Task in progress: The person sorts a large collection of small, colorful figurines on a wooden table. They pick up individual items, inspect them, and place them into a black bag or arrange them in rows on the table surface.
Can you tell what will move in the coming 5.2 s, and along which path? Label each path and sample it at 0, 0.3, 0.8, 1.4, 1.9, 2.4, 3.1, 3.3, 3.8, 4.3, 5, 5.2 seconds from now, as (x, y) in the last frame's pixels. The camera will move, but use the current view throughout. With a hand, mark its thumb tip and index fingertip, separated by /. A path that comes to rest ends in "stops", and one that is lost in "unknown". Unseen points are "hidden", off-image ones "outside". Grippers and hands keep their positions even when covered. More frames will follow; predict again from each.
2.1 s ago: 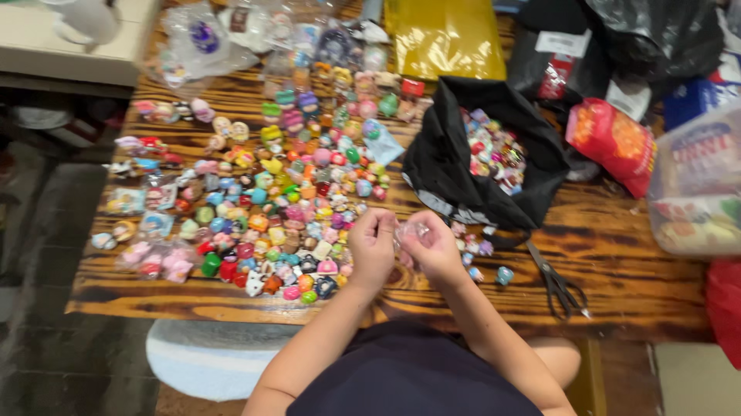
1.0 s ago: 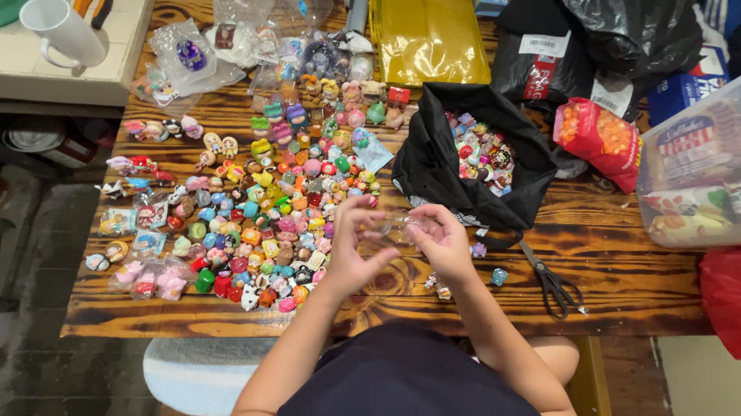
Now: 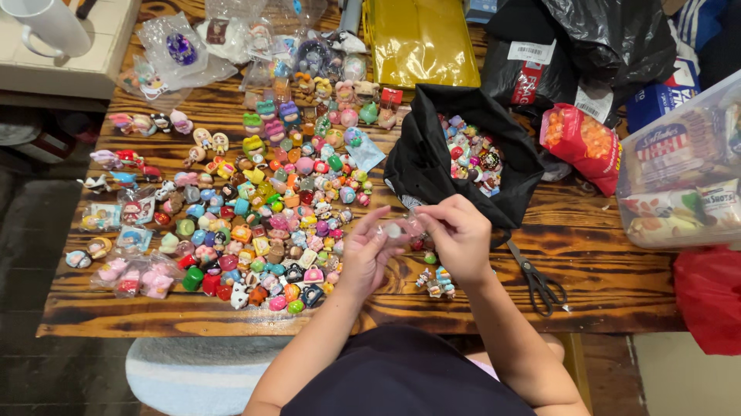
clear plastic wrapper: (399, 230) (408, 229) (407, 220) (403, 234) (406, 238) (403, 237) (555, 243) (572, 239) (595, 261) stops
pale pink translucent figurine: (415, 229) (421, 227) (422, 222) (404, 238) (401, 247) (398, 254) hidden hidden hidden (389, 251) (394, 260) (395, 263)
left hand: (383, 230)/(386, 208) (393, 230)/(400, 213) (371, 222)/(379, 199) (380, 223)/(402, 221) (375, 225)/(402, 225) (376, 229)/(400, 229) (390, 247)/(392, 229) (394, 249)/(393, 241) (412, 263)/(408, 249) (318, 271)/(322, 266) (314, 293)/(319, 289) (299, 298)/(304, 294)
right hand: (421, 215)/(420, 207) (425, 213)/(423, 210) (437, 208)/(436, 203) (423, 224)/(419, 215) (424, 231)/(417, 223) (426, 232)/(427, 225) (567, 267)/(569, 266) (570, 266)/(577, 265) (433, 269)/(441, 256) (387, 256)/(389, 239) (391, 276)/(390, 266) (386, 278)/(387, 262)

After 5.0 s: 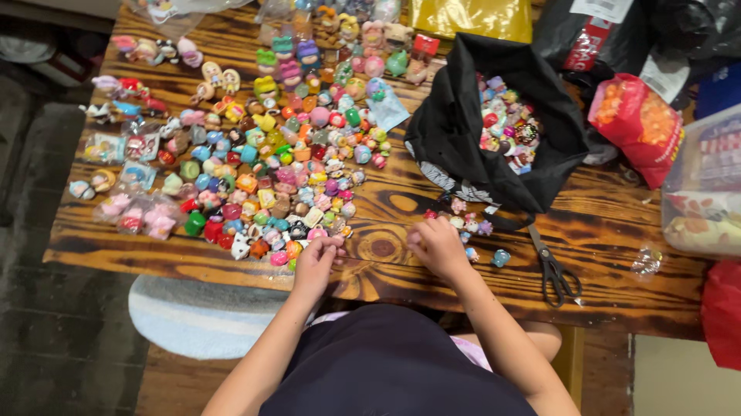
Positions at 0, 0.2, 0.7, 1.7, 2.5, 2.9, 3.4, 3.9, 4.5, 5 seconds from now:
light blue round figurine: (347, 209) (347, 209) (355, 216) hidden (411, 200) (422, 210) (432, 223) (442, 239) (519, 157) hidden
red and pink figurine: hidden hidden (337, 200) (337, 200) (344, 198) (348, 198) (356, 198) (365, 198) hidden hidden
small cream and lilac figurine: hidden hidden (364, 175) (364, 175) (364, 175) (364, 175) (374, 170) (389, 195) (516, 132) hidden
left hand: (333, 249)/(339, 246) (318, 252)/(323, 249) (318, 257)/(323, 252) (314, 258)/(318, 252) (371, 199)/(367, 191) (337, 196)/(350, 186) (371, 185)/(377, 181) (385, 208)/(392, 185) (517, 145)/(517, 125) (480, 162)/(472, 126)
right hand: (413, 243)/(414, 234) (407, 245)/(410, 229) (358, 225)/(352, 207) (347, 196)/(347, 182) (403, 183)/(409, 184) (423, 196)/(421, 198) (430, 209)/(430, 210) (442, 225)/(442, 225) (527, 145)/(531, 133) (518, 131)/(525, 111)

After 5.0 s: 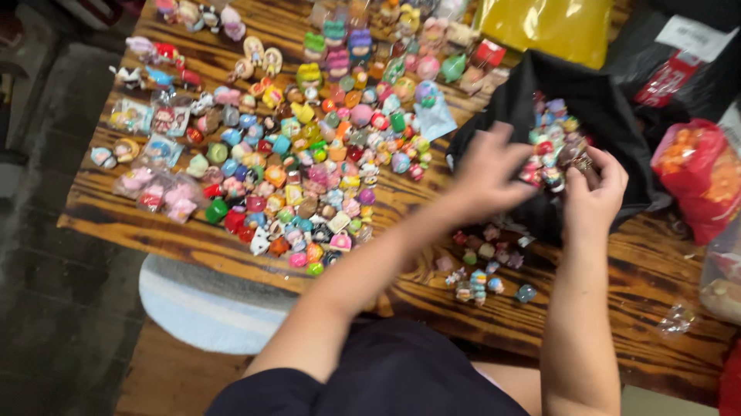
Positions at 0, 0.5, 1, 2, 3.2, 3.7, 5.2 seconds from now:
purple round figurine: (366, 198) (380, 194) (414, 212) (440, 233) (403, 235) (430, 249) hidden
black and white figurine: (369, 176) (369, 176) (369, 176) (398, 205) hidden hidden hidden
small pale yellow figurine: hidden (368, 210) (368, 210) hidden (392, 224) (428, 237) hidden
light pink bumpy figurine: (350, 209) (350, 209) (350, 209) hidden (354, 206) (377, 210) hidden
left hand: (523, 190)/(524, 149) (323, 215)/(328, 205) (343, 219)/(345, 209) (396, 217)/(403, 197) (346, 219)/(356, 210) (372, 215)/(384, 197) (348, 211)/(351, 199)
right hand: (574, 166)/(588, 145) (378, 195)/(381, 185) (422, 206)/(408, 198) (450, 217)/(433, 213) (398, 213)/(394, 218) (435, 227)/(427, 232) (367, 246)/(373, 222)

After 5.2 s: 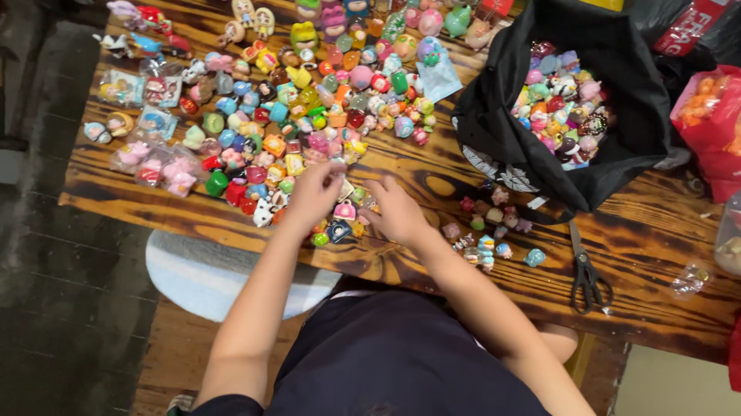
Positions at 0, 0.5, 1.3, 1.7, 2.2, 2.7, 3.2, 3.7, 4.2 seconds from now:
brown round figurine: (370, 206) (404, 205) (429, 193) (427, 196) (426, 196) (426, 198) (433, 200) hidden hidden
green and white figurine: (359, 194) (357, 192) (355, 187) (356, 194) (351, 193) (365, 221) (383, 207) hidden hidden
left hand: (341, 178)/(344, 165) (349, 207)/(359, 190) (342, 186)/(354, 179) (346, 191)/(361, 181) (342, 191)/(363, 187) (353, 226)/(367, 205) (386, 216)/(384, 202) (454, 252)/(448, 223) (345, 238)/(340, 223)
right hand: (364, 213)/(368, 188) (412, 184)/(401, 190) (441, 182)/(427, 188) (438, 183)/(426, 189) (437, 184)/(426, 190) (437, 187)/(425, 194) (447, 187)/(442, 189) (430, 207)/(429, 199) (373, 229)/(369, 214)

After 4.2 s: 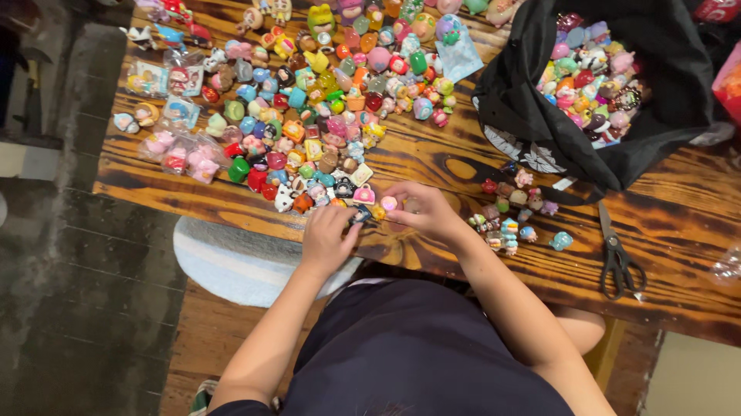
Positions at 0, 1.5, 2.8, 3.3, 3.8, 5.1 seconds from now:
small peach pink figurine: (389, 203) (474, 210) stops
small amber yellow figurine: (377, 213) (387, 215) (591, 91) hidden hidden hidden
pink miniature handbag: (364, 194) (364, 194) (364, 194) (363, 203) (384, 203) (459, 214)
navy miniature handbag: (362, 215) (362, 215) (362, 215) (362, 215) (362, 215) (387, 210)
left hand: (362, 226)/(356, 212) (351, 212)/(349, 203) (327, 225)/(321, 213) (340, 241)/(333, 220) (347, 238)/(334, 220) (321, 221)/(326, 215)
right hand: (389, 216)/(385, 201) (391, 222)/(386, 203) (581, 97)/(603, 79) (370, 228)/(355, 207) (387, 213)/(388, 189) (399, 205)/(387, 203)

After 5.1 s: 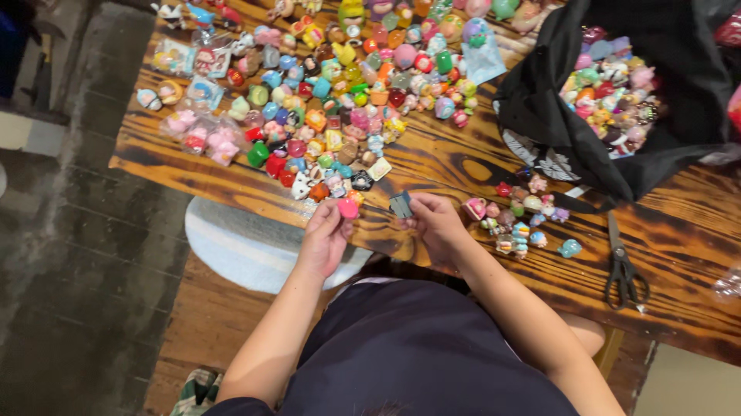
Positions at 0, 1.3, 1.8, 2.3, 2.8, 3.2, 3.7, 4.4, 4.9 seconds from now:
navy miniature handbag: (402, 206) (494, 187) (494, 187) (494, 187) hidden hidden hidden hidden hidden
cream miniature handbag: (380, 169) (377, 174) (384, 173) (414, 178) (458, 168) (478, 180) stops
black miniature handbag: (362, 181) (362, 181) (366, 182) (387, 184) (420, 188) (431, 175) (463, 176) stops
small coral pink figurine: (460, 118) (460, 118) (460, 118) (460, 118) (460, 118) (460, 118) (460, 118) (454, 140) (497, 125)
left hand: (336, 209)/(342, 204) (379, 224)/(375, 214) (373, 194)/(370, 175) (392, 193)/(386, 172) (415, 179)/(411, 164) (426, 164)/(427, 162) (460, 182)/(459, 162) (399, 204)/(401, 193) (408, 212)/(409, 199)
right hand: (414, 202)/(402, 199) (394, 184)/(382, 166) (393, 187)/(391, 167) (429, 182)/(424, 176) (463, 176)/(467, 164) (484, 189)/(485, 175) (476, 137)/(475, 121) (465, 133)/(455, 129) (508, 117)/(497, 119)

